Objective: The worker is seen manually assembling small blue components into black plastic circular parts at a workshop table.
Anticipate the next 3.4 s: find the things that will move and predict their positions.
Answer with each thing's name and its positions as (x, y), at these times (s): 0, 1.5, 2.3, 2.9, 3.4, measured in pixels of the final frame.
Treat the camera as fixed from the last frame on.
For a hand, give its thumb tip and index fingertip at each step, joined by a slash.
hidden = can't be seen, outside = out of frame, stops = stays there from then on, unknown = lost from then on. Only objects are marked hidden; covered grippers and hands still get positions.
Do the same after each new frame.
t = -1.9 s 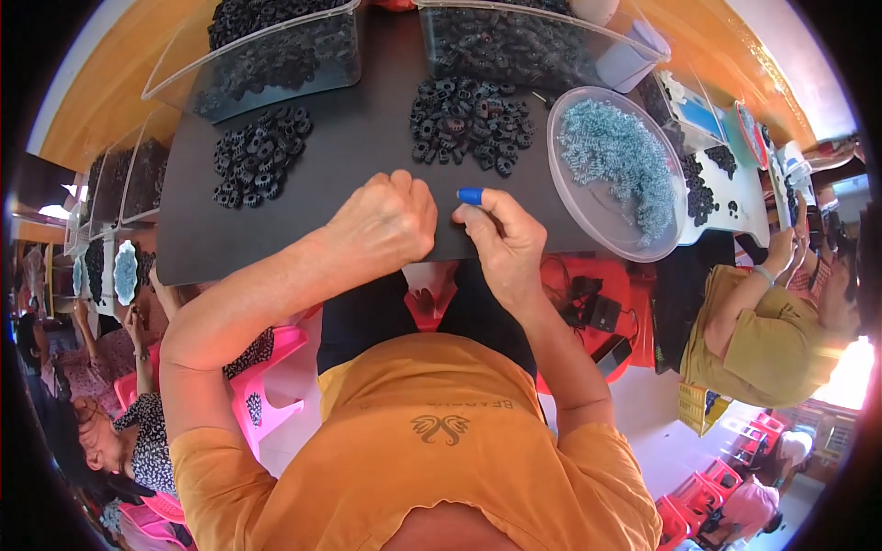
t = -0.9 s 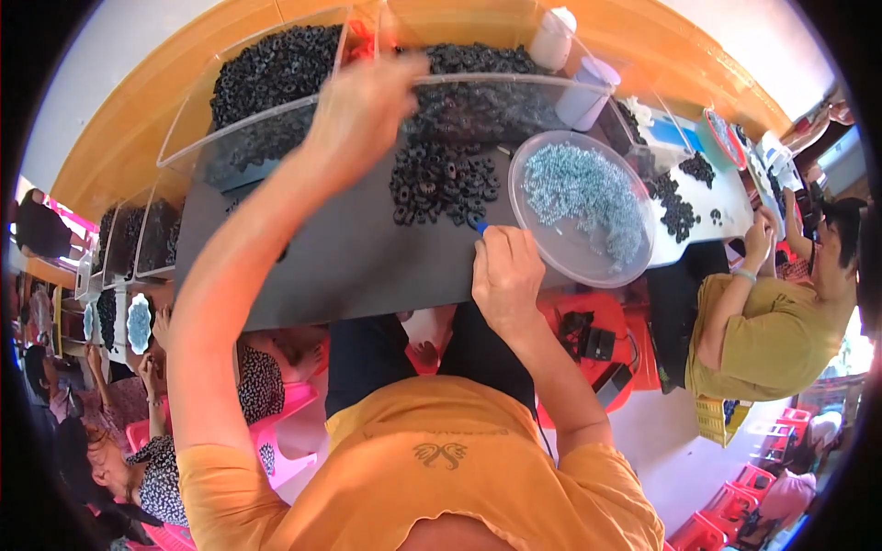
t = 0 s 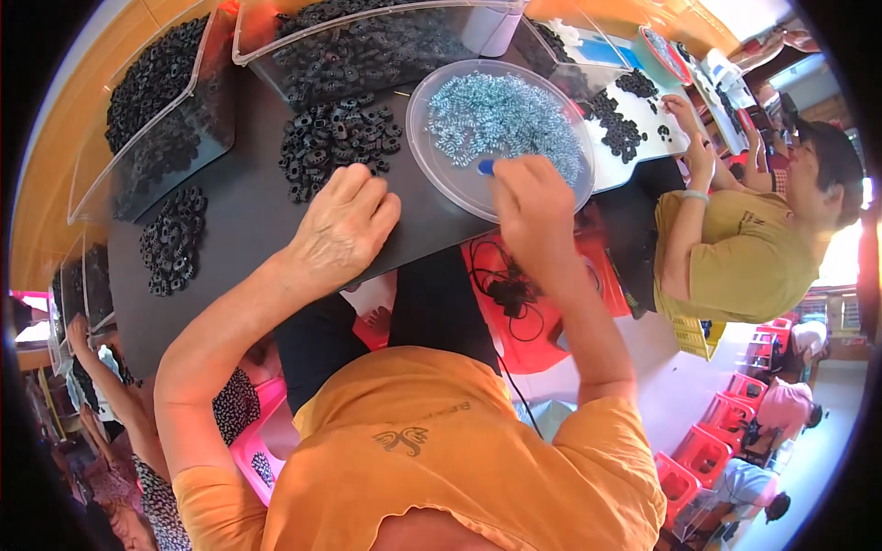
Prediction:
black plastic ring housing: hidden (348, 239) (328, 246) (293, 242) (297, 245)
left hand: (381, 227)/(387, 207) (350, 250)/(353, 234) (336, 252)/(334, 237) (293, 247)/(294, 233) (296, 251)/(299, 235)
right hand: (502, 184)/(494, 171) (381, 223)/(373, 213) (347, 254)/(333, 240) (367, 192)/(360, 182) (363, 181)/(371, 184)

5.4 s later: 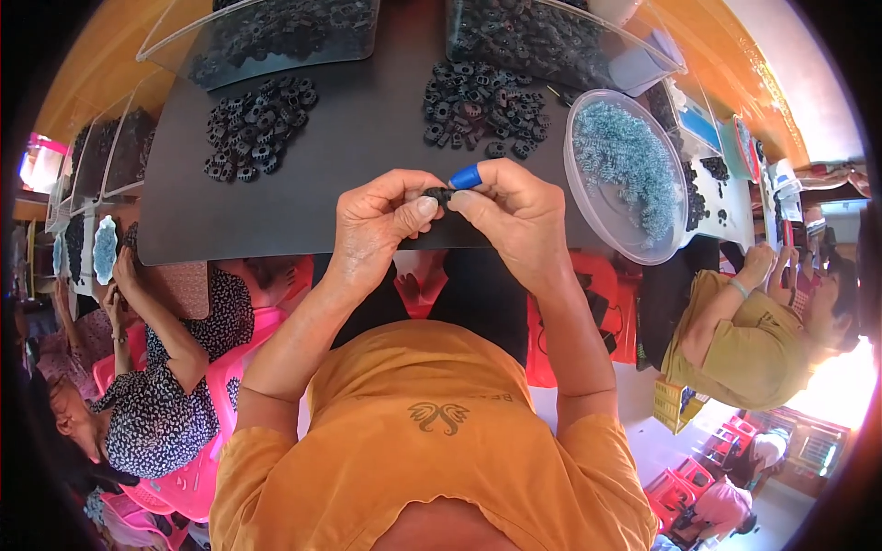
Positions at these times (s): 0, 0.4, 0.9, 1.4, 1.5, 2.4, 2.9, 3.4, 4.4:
black plastic ring housing: hidden hidden hidden hidden hidden hidden hidden (488, 185) (462, 193)
left hand: (434, 199)/(439, 186) (438, 206)/(441, 195) (438, 205)/(445, 198) (418, 200)/(423, 192) (422, 204)/(427, 194) (464, 57)/(461, 56) (485, 123)/(499, 111) (483, 195)/(494, 175) (462, 193)/(463, 183)
right hand: (462, 195)/(459, 183) (461, 204)/(465, 196) (462, 208)/(465, 194) (484, 199)/(485, 187) (484, 201)/(485, 188) (498, 169)/(500, 158) (499, 177)/(508, 178) (506, 197)/(507, 191) (604, 192)/(611, 190)

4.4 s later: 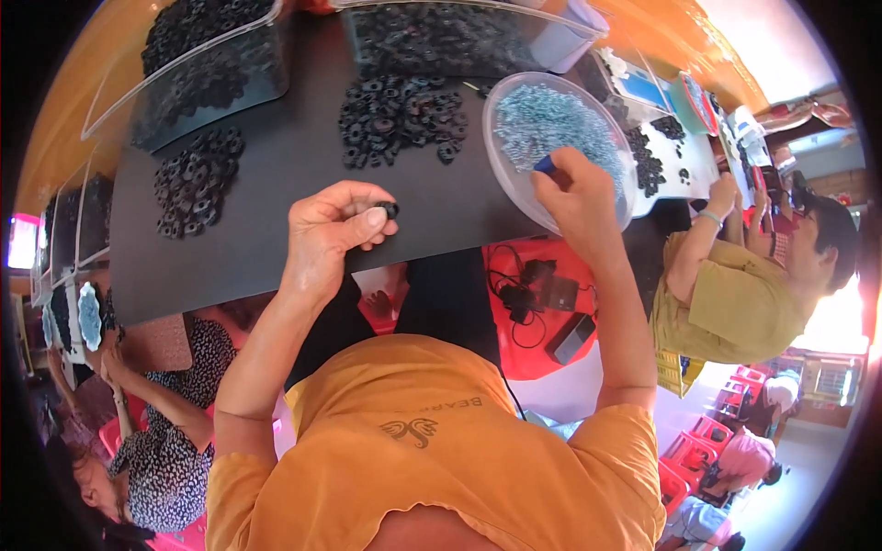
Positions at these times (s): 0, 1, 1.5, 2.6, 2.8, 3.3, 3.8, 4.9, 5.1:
black plastic ring housing: (387, 209) (368, 211) (359, 207) (365, 212) (367, 216) (364, 209) hidden hidden hidden
left hand: (386, 210)/(388, 199) (361, 213)/(368, 202) (352, 211)/(358, 197) (364, 212)/(372, 201) (366, 218)/(375, 206) (367, 210)/(375, 202) (354, 214)/(354, 211) (369, 4)/outside (414, 2)/outside
right hand: (540, 179)/(548, 175) (411, 185)/(426, 191) (396, 161)/(407, 152) (385, 213)/(399, 207) (387, 218)/(404, 211) (388, 215)/(395, 202) (413, 214)/(415, 201) (451, 205)/(452, 188) (447, 201)/(451, 188)

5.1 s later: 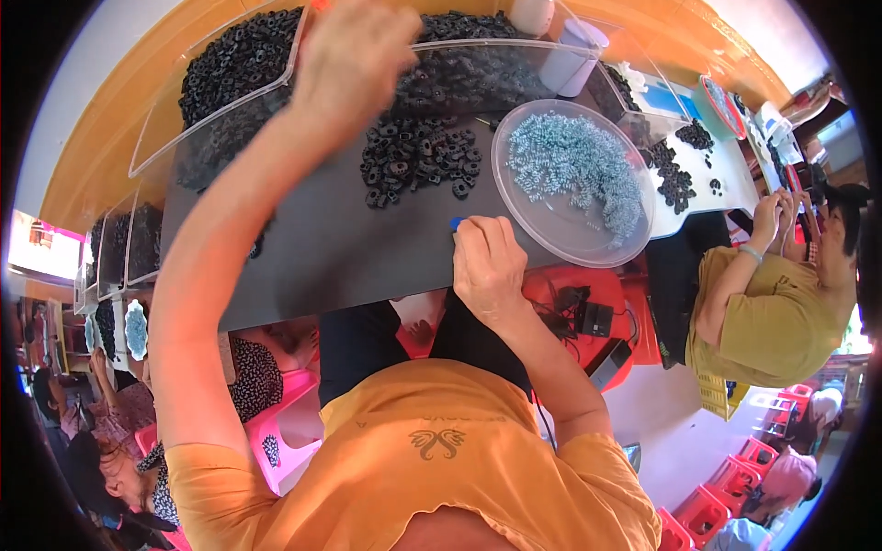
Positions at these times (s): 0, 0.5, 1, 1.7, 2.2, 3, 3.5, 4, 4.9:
black plastic ring housing: hidden hidden hidden (404, 232) (393, 239) (385, 243) (386, 244) (376, 228) (362, 213)
small light-blue spring: hidden hidden hidden hidden hidden hidden hidden (483, 199) (375, 223)
left hand: (404, 54)/(417, 27) (459, 208)/(462, 189) (449, 199)/(453, 199) (405, 239)/(409, 230) (393, 247)/(398, 238) (387, 249)/(390, 241) (388, 250)/(390, 242) (380, 236)/(384, 225) (369, 216)/(370, 210)
right hand: (462, 236)/(463, 224) (464, 245)/(463, 224) (464, 248)/(463, 227) (466, 208)/(468, 201) (432, 216)/(440, 216) (545, 192)/(552, 187) (540, 206)/(544, 193) (495, 206)/(505, 209) (380, 231)/(384, 225)

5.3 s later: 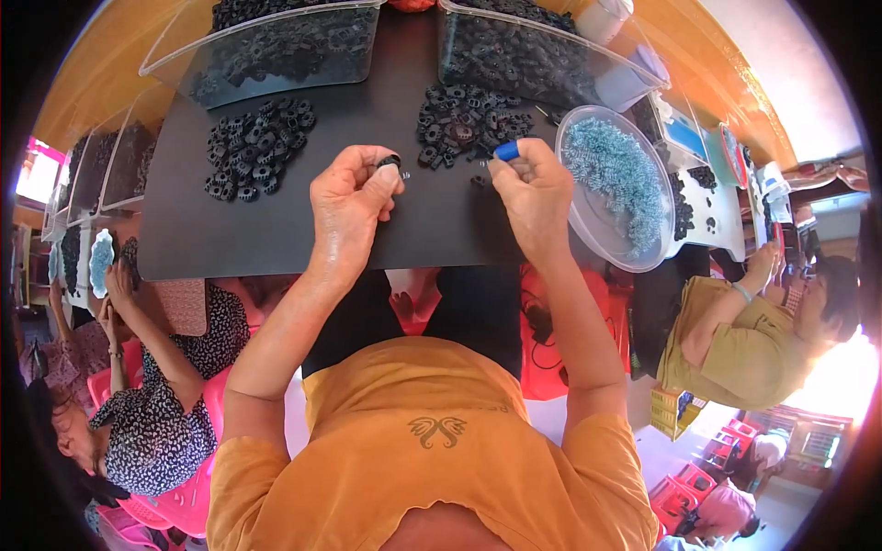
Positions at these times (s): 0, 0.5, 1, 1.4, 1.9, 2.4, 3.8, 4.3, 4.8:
black plastic ring housing: (389, 163) (405, 174) (420, 189) (423, 198) (412, 196) (416, 199) (427, 206) (423, 204) (418, 202)
small light-blue spring: (405, 175) (420, 186) (440, 188) hidden hidden hidden hidden hidden hidden
small black plastic plunger: (478, 180) (478, 180) (478, 180) (478, 180) (478, 180) hidden (438, 209) hidden hidden
left hand: (393, 168)/(394, 159) (409, 178)/(409, 171) (422, 194)/(425, 181) (427, 202)/(431, 194) (410, 200)/(417, 189) (415, 201)/(421, 191) (428, 213)/(435, 208) (408, 212)/(410, 202) (415, 231)/(412, 223)
right hand: (494, 165)/(502, 161) (471, 183)/(477, 166) (456, 191)/(459, 180) (443, 205)/(444, 194) (492, 182)/(498, 167) (483, 183)/(490, 176) (453, 209)/(459, 206) (499, 188)/(502, 172) (499, 163)/(501, 153)

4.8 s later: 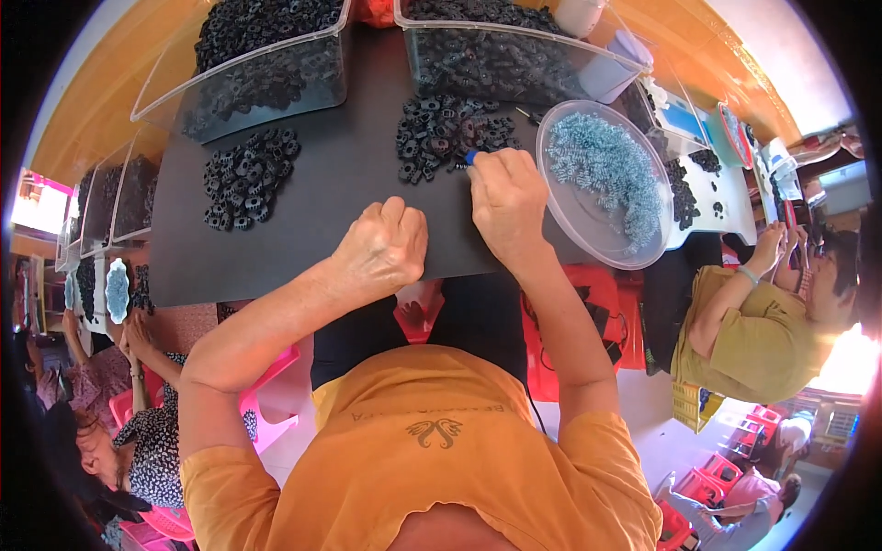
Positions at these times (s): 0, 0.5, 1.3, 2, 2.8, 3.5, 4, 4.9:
black plastic ring housing: (401, 218) (397, 216) (459, 75) hidden hidden hidden hidden hidden
left hand: (403, 245)/(398, 237) (389, 224)/(400, 212) (450, 73)/(460, 73) (442, 139)/(450, 155) (436, 128)/(443, 136) (396, 178)/(402, 158) (399, 176)/(395, 160) (401, 177)/(401, 164)

